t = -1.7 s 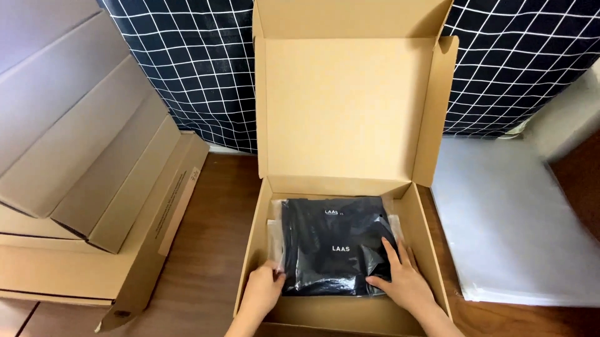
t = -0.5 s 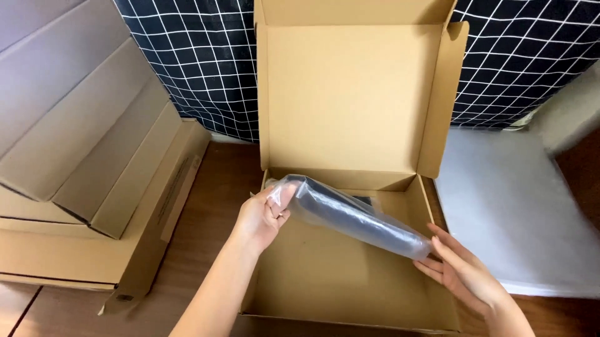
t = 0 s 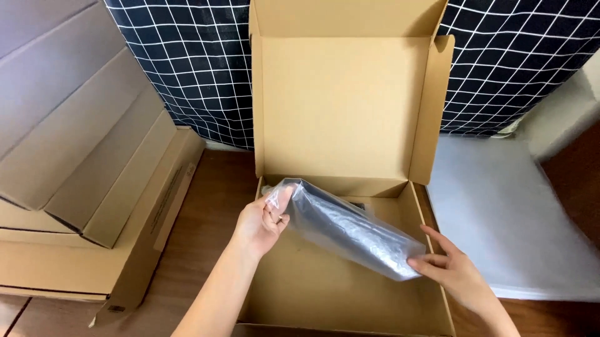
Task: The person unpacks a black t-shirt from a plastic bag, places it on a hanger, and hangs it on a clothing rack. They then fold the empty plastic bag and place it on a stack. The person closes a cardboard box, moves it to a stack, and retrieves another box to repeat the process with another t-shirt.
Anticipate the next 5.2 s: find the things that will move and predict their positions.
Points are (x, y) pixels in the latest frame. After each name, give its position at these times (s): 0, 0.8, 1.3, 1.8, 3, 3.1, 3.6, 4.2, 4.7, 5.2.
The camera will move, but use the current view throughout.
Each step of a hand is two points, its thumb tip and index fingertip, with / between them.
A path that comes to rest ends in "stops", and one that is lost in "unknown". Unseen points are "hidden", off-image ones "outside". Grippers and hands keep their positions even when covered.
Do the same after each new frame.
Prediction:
clear plastic zip bag: (345, 229) (369, 251) (349, 243) (339, 271) (348, 281) (348, 285) (344, 292) (349, 275) (346, 284) (339, 296)
black t-shirt: (349, 227) (349, 239) (321, 252) (334, 276) (353, 285) (350, 288) (346, 293) (327, 284) (327, 290) (314, 304)
left hand: (271, 201)/(280, 190) (261, 202)/(262, 183) (257, 207)/(269, 194) (309, 216)/(316, 212) (372, 266)/(359, 272) (361, 264)/(349, 271) (361, 276)/(345, 280) (230, 273)/(222, 274) (268, 287)/(268, 292) (263, 299)/(264, 300)
right hand: (411, 261)/(421, 224) (536, 232)/(468, 221) (448, 251)/(436, 221) (440, 276)/(434, 289) (464, 265)/(448, 268) (451, 264)/(438, 268) (444, 267)/(430, 266) (489, 238)/(475, 240) (468, 238)/(455, 241) (485, 259)/(464, 265)

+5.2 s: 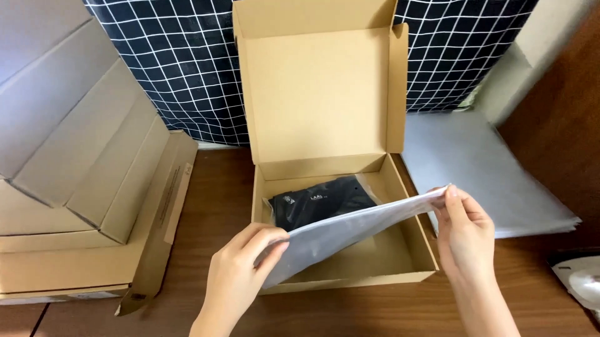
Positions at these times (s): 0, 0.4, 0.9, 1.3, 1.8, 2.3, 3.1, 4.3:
clear plastic zip bag: (342, 234) (357, 245) (392, 255) (391, 256) (464, 292) outside outside (436, 189)
black t-shirt: (323, 243) (336, 253) (378, 262) (372, 268) (435, 297) (481, 330) (363, 287) (352, 218)
left hand: (282, 243)/(283, 243) (305, 263)/(314, 246) (370, 284)/(377, 269) (320, 287)/(320, 273) outside/(385, 278) outside outside (283, 236)/(257, 219)
right hand: (451, 190)/(436, 197) (464, 212)/(447, 215) (481, 220)/(460, 225) (505, 206)/(489, 211) (588, 205)/(569, 209) outside (384, 315)/(371, 288) (393, 187)/(387, 176)

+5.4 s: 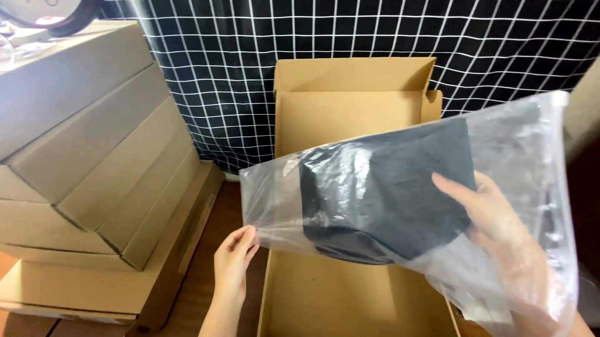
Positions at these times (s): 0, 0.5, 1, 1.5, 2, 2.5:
clear plastic zip bag: (412, 192) (389, 203) (338, 222) (351, 235) (345, 251) (340, 270)
black t-shirt: (389, 192) (428, 177) (511, 183) (579, 161) (534, 192) (558, 205)
left hand: (252, 229)/(255, 228) (250, 236)/(248, 235) (237, 253)/(235, 252) (244, 263)/(230, 256) (250, 267)/(239, 261) (257, 270)/(222, 258)
right hand: (432, 174)/(426, 174) (481, 163)/(485, 163) (550, 161)/(558, 157) outside (575, 172)/(578, 153) outside

